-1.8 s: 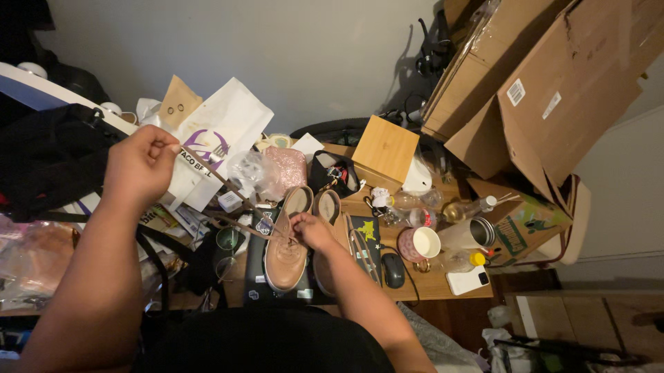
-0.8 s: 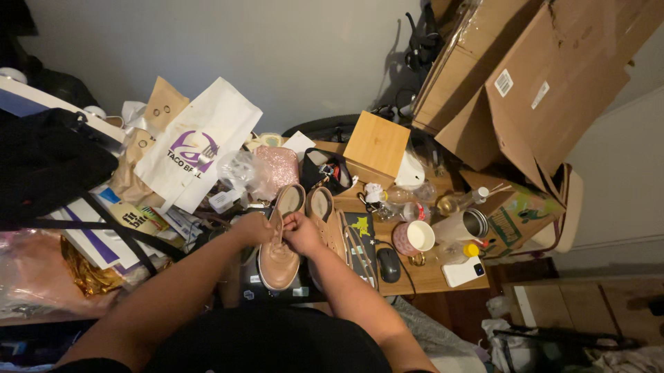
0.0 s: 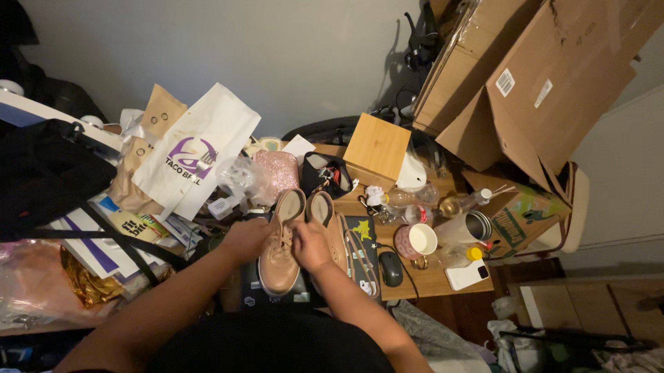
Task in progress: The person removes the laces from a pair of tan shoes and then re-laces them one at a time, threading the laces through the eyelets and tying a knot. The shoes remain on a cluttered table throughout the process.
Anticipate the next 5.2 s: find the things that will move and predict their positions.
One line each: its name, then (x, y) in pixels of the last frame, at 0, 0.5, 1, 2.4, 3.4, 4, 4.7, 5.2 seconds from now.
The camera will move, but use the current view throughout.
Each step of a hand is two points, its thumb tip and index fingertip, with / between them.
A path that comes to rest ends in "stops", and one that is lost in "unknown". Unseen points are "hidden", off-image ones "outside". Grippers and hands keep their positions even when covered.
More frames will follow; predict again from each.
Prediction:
tan shoelace: (280, 240) (277, 243) (273, 236) (291, 244) (290, 247) (286, 247) (309, 229) (322, 230)
left hand: (269, 240)/(272, 229) (269, 252)/(272, 234) (249, 240)/(245, 245) (300, 232)/(303, 230) (283, 241)/(283, 241) (288, 252)/(289, 231) (275, 245)/(287, 231) (275, 242)/(288, 230)
right hand: (296, 233)/(291, 224) (287, 230)/(292, 223) (297, 231)/(302, 219) (300, 237)/(296, 235) (298, 243)/(293, 239) (299, 239)/(298, 239) (378, 214)/(370, 214) (419, 221)/(412, 220)

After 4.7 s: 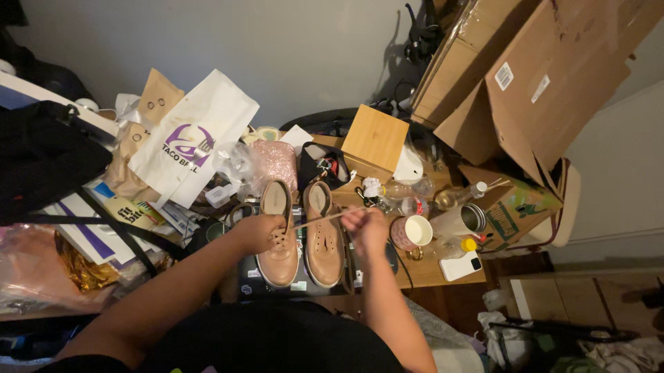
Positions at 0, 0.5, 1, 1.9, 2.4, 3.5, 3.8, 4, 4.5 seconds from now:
tan shoelace: (305, 224) (318, 224) (321, 226) (271, 230) (266, 231) (268, 228) (261, 226) (255, 217) (224, 201)
left hand: (271, 239)/(283, 226) (271, 236)/(284, 224) (269, 232)/(284, 219) (266, 223)/(265, 226) (260, 227)/(267, 226) (259, 223)/(262, 221) (247, 216)/(248, 213) (225, 203)/(225, 203) (152, 170)/(150, 169)
right hand: (375, 209)/(366, 209) (415, 216)/(408, 215) (415, 211)/(409, 208) (277, 211)/(273, 207) (271, 223)/(273, 213) (273, 220)/(276, 212) (276, 225)/(279, 213) (277, 225)/(279, 214) (282, 226)/(281, 214)

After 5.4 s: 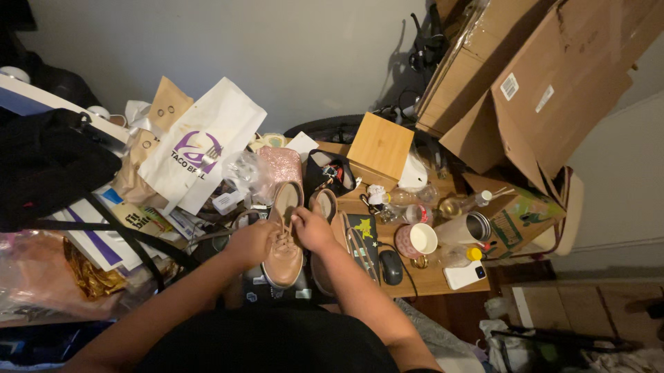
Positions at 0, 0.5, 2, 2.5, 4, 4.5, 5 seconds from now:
tan shoelace: (280, 239) (276, 235) (290, 232) (292, 232) (286, 233) (291, 234) (293, 233)
left hand: (272, 237)/(277, 229) (263, 236)/(260, 235) (288, 228)/(287, 227) (290, 227)/(289, 226) (280, 227)/(281, 213) (292, 251)/(291, 216) (292, 251)/(285, 224)
right hand: (292, 216)/(292, 211) (297, 221)/(306, 211) (300, 227)/(298, 229) (301, 228)/(299, 229) (309, 223)/(309, 226) (314, 223)/(310, 229) (317, 227)/(313, 229)

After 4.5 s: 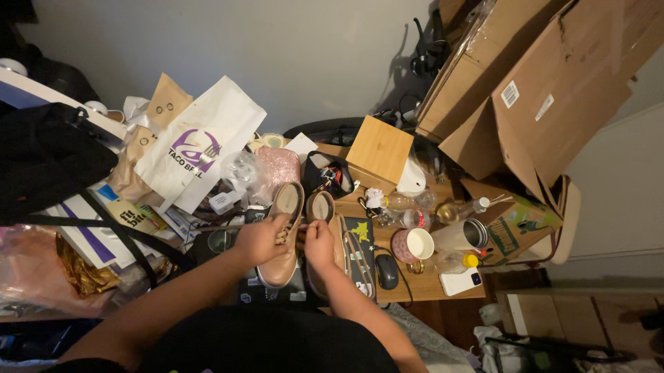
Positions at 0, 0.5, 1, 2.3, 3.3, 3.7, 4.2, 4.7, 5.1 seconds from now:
tan shoelace: (287, 233) (290, 232) (287, 233) (299, 227) (281, 231) (279, 229) (278, 230) stops
left hand: (288, 250)/(288, 215) (288, 250)/(281, 223) (287, 250)/(281, 224) (265, 227)/(277, 208) (271, 225)/(268, 224) (262, 223)/(261, 218) (262, 222)/(265, 220) (277, 249)/(266, 211) (276, 262)/(262, 216)
right hand: (311, 223)/(307, 228) (314, 227)/(310, 229) (299, 228)/(298, 230) (336, 197)/(328, 199) (300, 222)/(301, 221) (301, 223)/(303, 223) (297, 219)/(299, 215) (282, 218)/(280, 211) (280, 219)/(279, 220)

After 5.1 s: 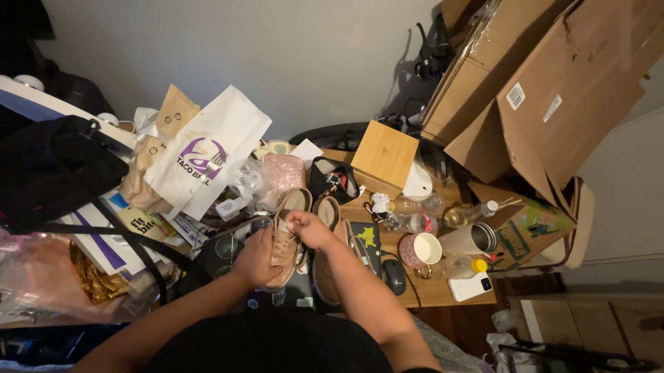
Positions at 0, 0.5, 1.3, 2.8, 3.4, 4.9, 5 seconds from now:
tan shoelace: (360, 254) (360, 254) (381, 259) (409, 232) (425, 273) (432, 303) (429, 300)
left hand: (283, 268)/(270, 223) (278, 261)/(265, 222) (317, 270)/(318, 255) (195, 206)/(190, 212) (356, 280)/(364, 256) (318, 274)/(306, 266) (343, 273)/(333, 264)
right hand: (287, 226)/(287, 227) (286, 227)/(284, 225) (347, 311)/(350, 290) (512, 254)/(516, 250) (359, 274)/(355, 265) (426, 271)/(415, 270) (414, 270)/(407, 269)

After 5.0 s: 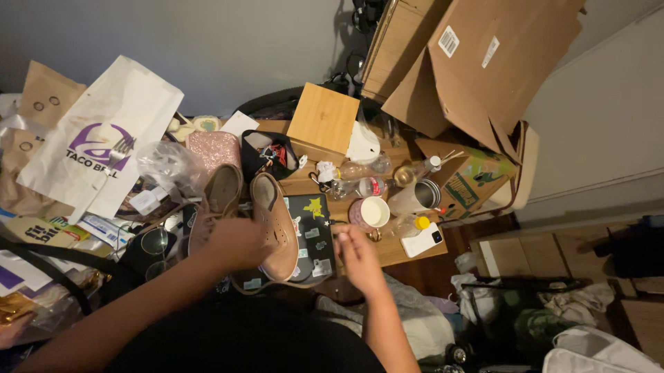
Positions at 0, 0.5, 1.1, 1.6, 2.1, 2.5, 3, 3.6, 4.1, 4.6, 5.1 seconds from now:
tan shoelace: (288, 285) (295, 283) (287, 250) (286, 252) (285, 249) (288, 257) (289, 254) (290, 241) (289, 236) (288, 240) (293, 245)
left hand: (270, 250)/(260, 241) (296, 241)/(292, 237) (283, 262)/(280, 259) (277, 260)/(281, 248) (277, 260)/(283, 242) (289, 259)/(285, 253) (292, 256)/(287, 245) (280, 245)/(284, 234) (288, 234)/(288, 225) (285, 232)/(283, 230) (282, 240)/(282, 237)
right hand: (343, 235)/(338, 235) (303, 239)/(301, 239) (296, 241)/(295, 239) (291, 241)/(291, 240) (291, 241)/(292, 240) (292, 241)/(292, 240) (293, 242)/(295, 241) (297, 237)/(300, 238) (294, 235)/(298, 235) (292, 241)/(293, 241) (294, 241)/(294, 241)

